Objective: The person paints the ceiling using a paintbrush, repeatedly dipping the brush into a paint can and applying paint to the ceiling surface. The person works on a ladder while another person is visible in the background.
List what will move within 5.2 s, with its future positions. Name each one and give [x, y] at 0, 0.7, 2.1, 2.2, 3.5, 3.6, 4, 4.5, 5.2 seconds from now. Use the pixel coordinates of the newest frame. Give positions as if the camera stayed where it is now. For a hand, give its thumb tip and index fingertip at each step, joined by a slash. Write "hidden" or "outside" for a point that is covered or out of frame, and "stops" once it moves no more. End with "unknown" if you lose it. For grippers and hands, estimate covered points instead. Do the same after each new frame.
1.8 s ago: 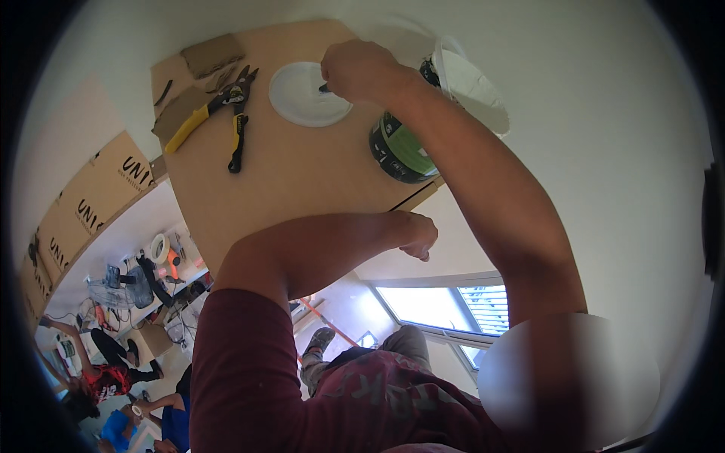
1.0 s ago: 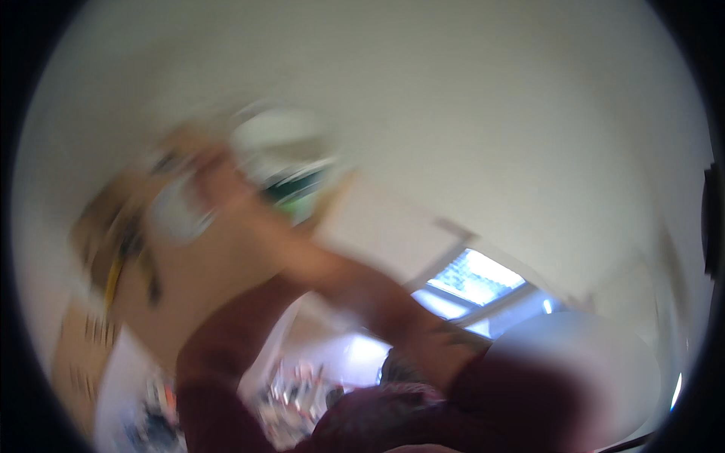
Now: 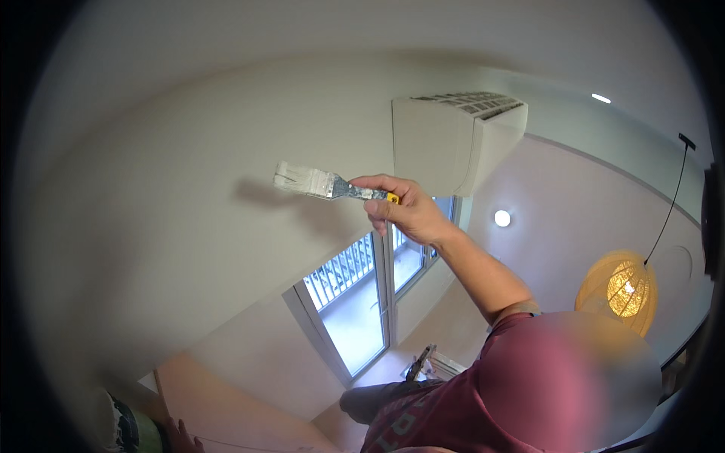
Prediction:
small paintbrush: [342, 188] [273, 117] [199, 97] [184, 101] [116, 127] [126, 121] [140, 114] [157, 103] [179, 94]
left hand: [194, 436]/[178, 418] [190, 436]/[186, 431] stops
right hand: [366, 206]/[350, 189] [306, 126]/[291, 112] [222, 98]/[231, 90] [204, 103]/[215, 94] [137, 124]/[135, 116] [147, 117]/[146, 112] [162, 108]/[171, 107] [178, 99]/[189, 100] [200, 89]/[210, 92]

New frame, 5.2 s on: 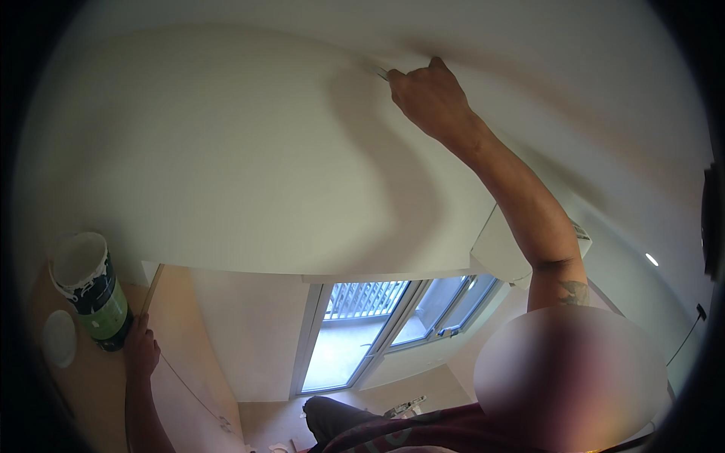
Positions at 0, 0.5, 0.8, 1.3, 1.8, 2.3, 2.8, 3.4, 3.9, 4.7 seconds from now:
small paintbrush: [386, 77] [397, 80] [404, 84] [414, 88] [425, 95] [435, 101] [444, 106] [453, 110] [458, 113] [341, 66]
right hand: [405, 87]/[410, 95] [417, 94]/[421, 100] [422, 97]/[426, 102] [432, 102]/[436, 108] [442, 108]/[445, 113] [451, 114]/[454, 119] [459, 119]/[462, 123] [466, 121]/[469, 126] [471, 124]/[473, 128] [366, 66]/[373, 69]

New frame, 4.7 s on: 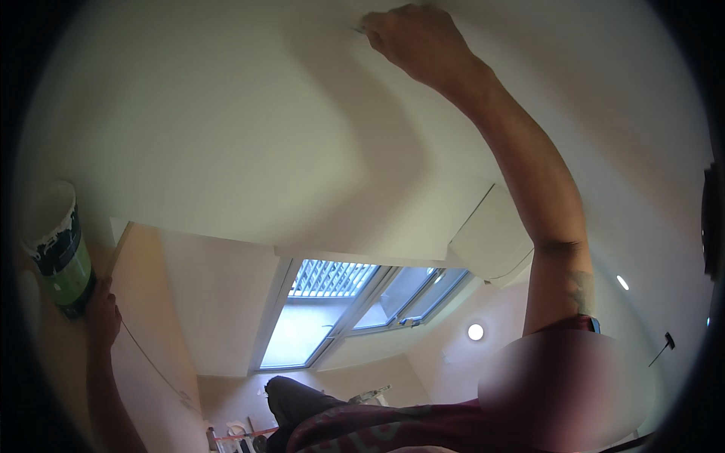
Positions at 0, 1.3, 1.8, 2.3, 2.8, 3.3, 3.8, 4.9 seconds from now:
small paintbrush: [361, 31] [335, 1] [362, 17] [370, 21] [379, 27] [390, 34] [399, 41] [431, 64]
right hand: [388, 36]/[393, 40] [362, 12]/[368, 17] [386, 27]/[391, 36] [395, 30]/[399, 41] [401, 35]/[405, 45] [408, 40]/[416, 51] [417, 46]/[424, 57] [447, 76]/[449, 81]

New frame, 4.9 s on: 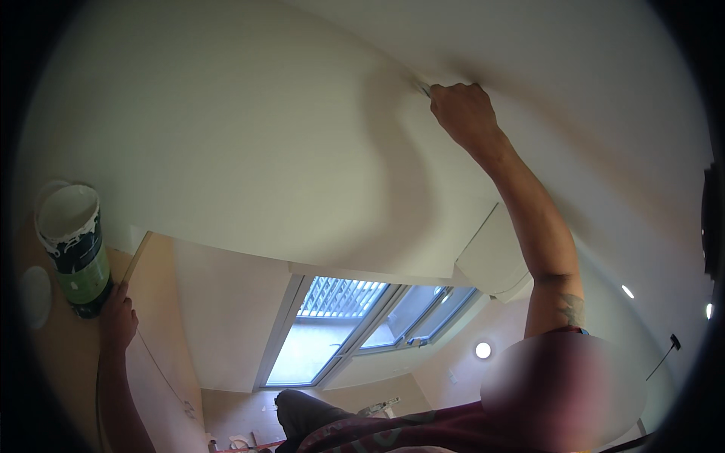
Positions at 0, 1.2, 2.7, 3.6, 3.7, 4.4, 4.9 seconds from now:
small paintbrush: [428, 92] [451, 112] [475, 134] [443, 288] [429, 301] [424, 306] [462, 166]
right hand: [442, 102]/[445, 107] [462, 121]/[465, 124] [483, 141]/[486, 144] [459, 288]/[450, 293] [446, 301]/[438, 307] [440, 307]/[431, 309] [468, 180]/[465, 167]

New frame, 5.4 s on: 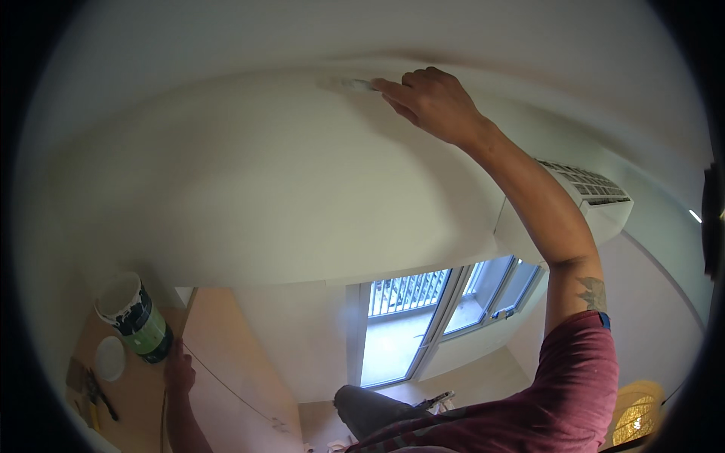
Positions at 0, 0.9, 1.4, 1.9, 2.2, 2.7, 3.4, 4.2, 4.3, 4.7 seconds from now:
small paintbrush: [373, 86] [384, 82] [389, 82] [391, 82] [393, 84] [396, 83] [404, 87] [376, 86] [375, 79] [388, 82]
right hand: [396, 99]/[381, 83] [405, 91]/[406, 90] [411, 91]/[414, 93] [410, 88]/[415, 92] [411, 90]/[417, 94] [415, 91]/[420, 95] [423, 96]/[428, 99] [397, 93]/[393, 87] [392, 91]/[390, 84] [405, 88]/[411, 90]

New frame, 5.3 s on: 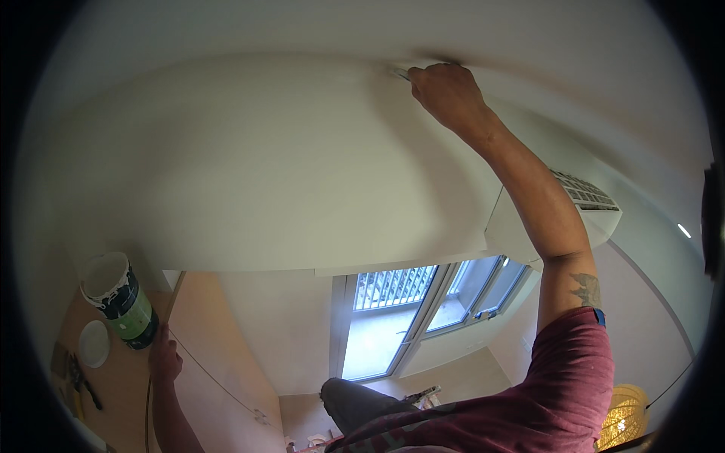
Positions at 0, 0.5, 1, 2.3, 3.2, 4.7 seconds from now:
small paintbrush: [407, 76] [409, 77] [417, 79] [388, 73] [402, 76] [419, 79]
right hand: [423, 83]/[428, 88] [426, 84]/[432, 90] [434, 87]/[438, 92] [406, 83]/[406, 81] [419, 82]/[425, 87] [434, 84]/[438, 89]

